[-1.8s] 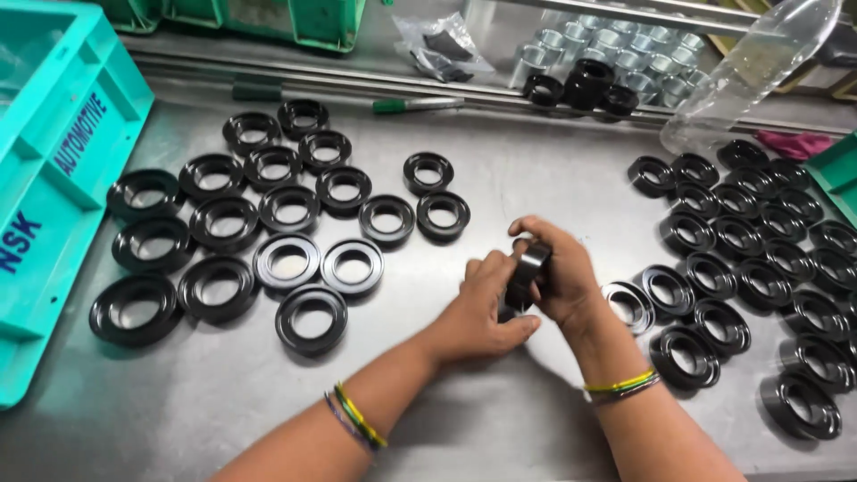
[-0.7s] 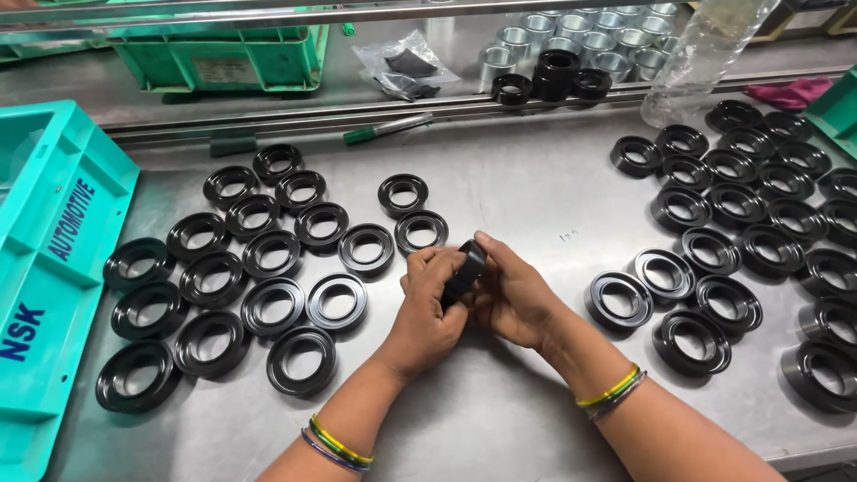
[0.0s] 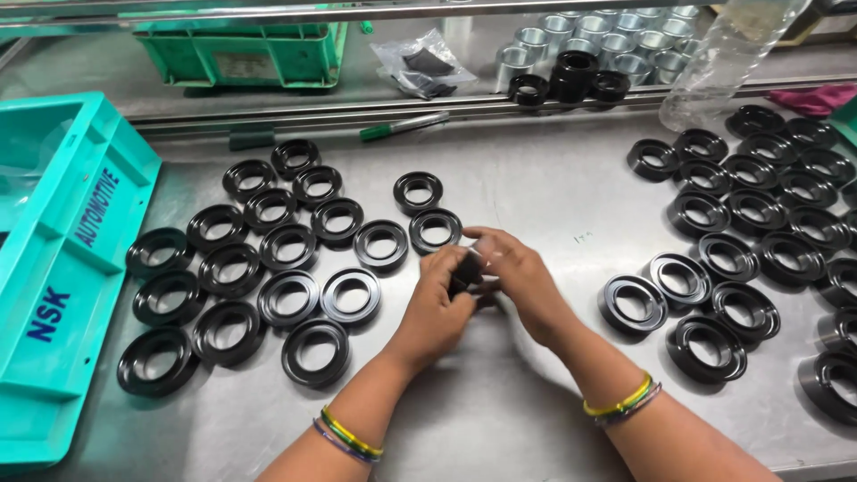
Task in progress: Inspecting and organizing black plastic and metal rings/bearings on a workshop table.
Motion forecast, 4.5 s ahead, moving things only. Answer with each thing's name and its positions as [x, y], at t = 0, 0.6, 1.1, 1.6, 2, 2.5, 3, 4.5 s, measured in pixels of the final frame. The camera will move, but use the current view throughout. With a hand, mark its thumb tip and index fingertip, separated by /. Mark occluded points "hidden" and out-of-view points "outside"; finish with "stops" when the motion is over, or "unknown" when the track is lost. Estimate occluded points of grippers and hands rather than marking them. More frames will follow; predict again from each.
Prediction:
black metal ring: [466, 272] [470, 291] [433, 292] [391, 293] stops
black metal ring: hidden hidden [596, 233] [450, 266] [473, 257] [470, 271] [447, 263] [455, 327]
black metal ring: [632, 304] [632, 304] [632, 304] [632, 304] [632, 304] [632, 304] [632, 304] [473, 249]
left hand: [470, 298]/[476, 259] [434, 253]/[467, 260] [480, 297]/[481, 268] [461, 300]/[470, 272] [468, 301]/[480, 263] [465, 301]/[477, 258] [450, 286]/[456, 266] [465, 297]/[470, 254]
right hand: [480, 258]/[469, 236] [546, 243]/[564, 193] [596, 246]/[605, 220] [472, 232]/[457, 231] [487, 239]/[462, 237] [478, 241]/[461, 247] [479, 245]/[462, 259] [465, 253]/[465, 220]

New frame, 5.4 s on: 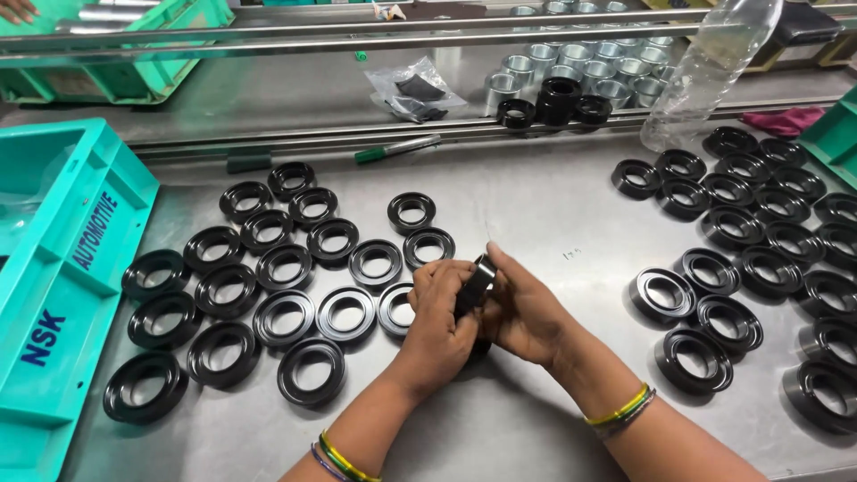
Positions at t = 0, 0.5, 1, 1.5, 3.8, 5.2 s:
black metal ring: [473, 348] [473, 348] [473, 348] [473, 324] hidden [380, 343]
black metal ring: [475, 285] [450, 277] [512, 279] [404, 266] stops
left hand: [468, 321]/[477, 281] [405, 258]/[441, 270] [407, 280]/[399, 255] [466, 292]/[456, 262] [451, 292]/[434, 254] [462, 292]/[448, 260]
right hand: [483, 259]/[457, 254] [481, 270]/[465, 285] [507, 299]/[523, 279] [468, 339]/[482, 294] [490, 271]/[489, 232] [559, 254]/[551, 261]

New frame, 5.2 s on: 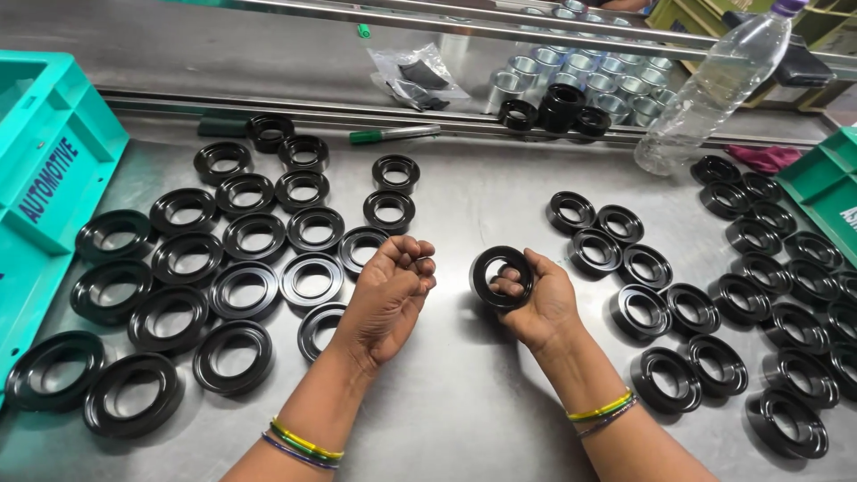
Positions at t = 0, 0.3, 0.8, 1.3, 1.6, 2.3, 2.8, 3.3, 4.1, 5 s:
black metal ring: [502, 277] [500, 272] [492, 278] [470, 278] [458, 282] [458, 297] [448, 282] [442, 282] [431, 283] [423, 273]
left hand: [426, 284]/[414, 249] [422, 286]/[412, 253] [469, 283]/[465, 279] [451, 288]/[461, 290] [445, 287]/[448, 292] [445, 301]/[450, 302] [436, 281]/[444, 289] [444, 303]/[436, 276] [415, 270]/[429, 273] [445, 285]/[444, 262]
right hand: [527, 252]/[518, 259] [530, 253]/[520, 257] [527, 256]/[505, 265] [509, 250]/[476, 250] [484, 287]/[467, 259] [478, 284]/[478, 290] [485, 274]/[470, 271] [483, 273]/[466, 271] [442, 306]/[441, 281] [480, 256]/[472, 248]

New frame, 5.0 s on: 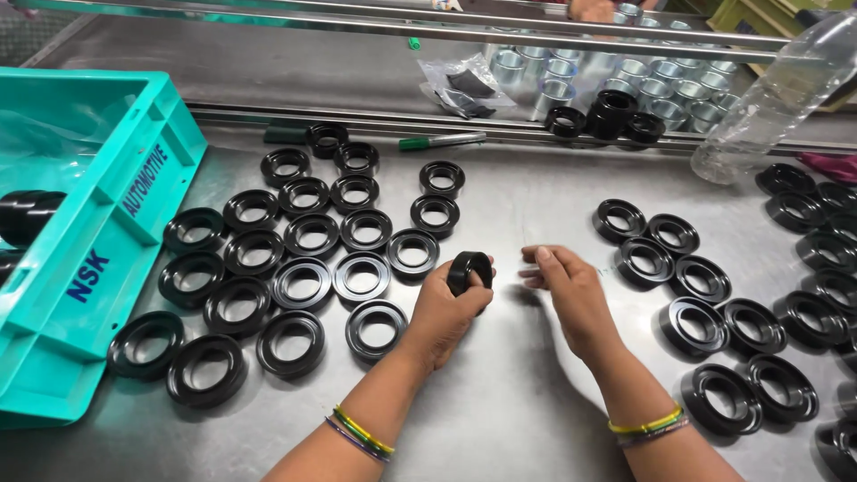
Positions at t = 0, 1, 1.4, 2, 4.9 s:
black metal ring: [469, 274] [505, 275] [505, 272] [503, 278] hidden
left hand: [491, 288]/[490, 265] [502, 313]/[517, 274] [506, 309]/[515, 264] [499, 312]/[504, 287] outside
right hand: [529, 260]/[520, 252] [511, 267]/[494, 272] [506, 267]/[499, 263] [513, 265]/[490, 260] outside

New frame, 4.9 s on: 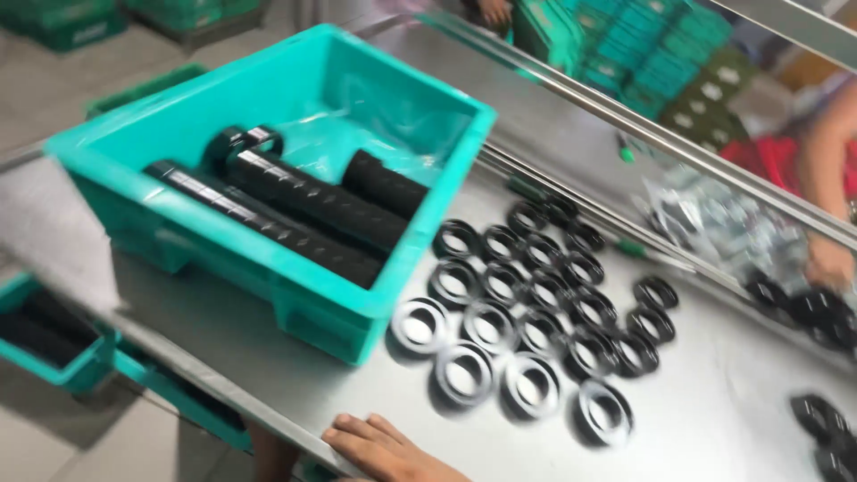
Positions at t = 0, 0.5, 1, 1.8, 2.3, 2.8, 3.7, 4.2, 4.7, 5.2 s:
black metal ring: outside outside outside outside outside [763, 464] [805, 471] [783, 460] [801, 459] [775, 442]
black metal ring: outside outside outside outside outside [815, 441] [833, 451] stops
right hand: [355, 472]/[341, 435] outside outside outside outside/[746, 443] [722, 447]/[728, 409] [748, 419]/[691, 423] [724, 438]/[688, 402] [730, 439]/[711, 398] [738, 424]/[698, 417]

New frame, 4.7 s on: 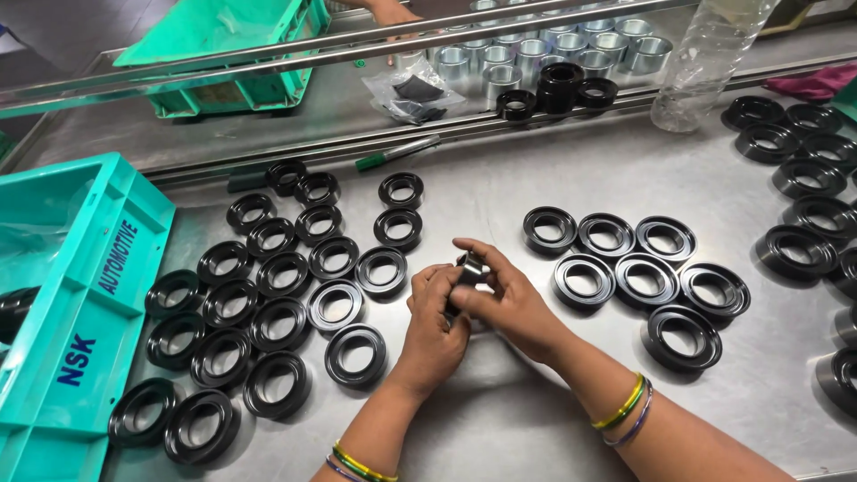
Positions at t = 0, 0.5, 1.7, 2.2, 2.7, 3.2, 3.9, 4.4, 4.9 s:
black metal ring: [463, 278] [453, 274] hidden [388, 301] stops
black metal ring: [549, 229] [549, 229] [526, 272] [471, 274] [515, 263] [516, 264] [513, 266] [511, 267] [470, 286]
left hand: [466, 319]/[469, 271] [462, 289]/[459, 277] [445, 296]/[438, 263] [467, 314]/[471, 273] [454, 291]/[443, 253] [445, 296]/[430, 257] [454, 303]/[438, 262] [459, 300]/[445, 265] [494, 323]/[485, 294]
right hand: [458, 285]/[458, 250] [489, 256]/[468, 271] [546, 226]/[530, 235] [488, 256]/[474, 246] [539, 231]/[487, 250] [544, 235]/[496, 247] [540, 236]/[494, 249] [538, 237]/[492, 249] [454, 310]/[464, 245]

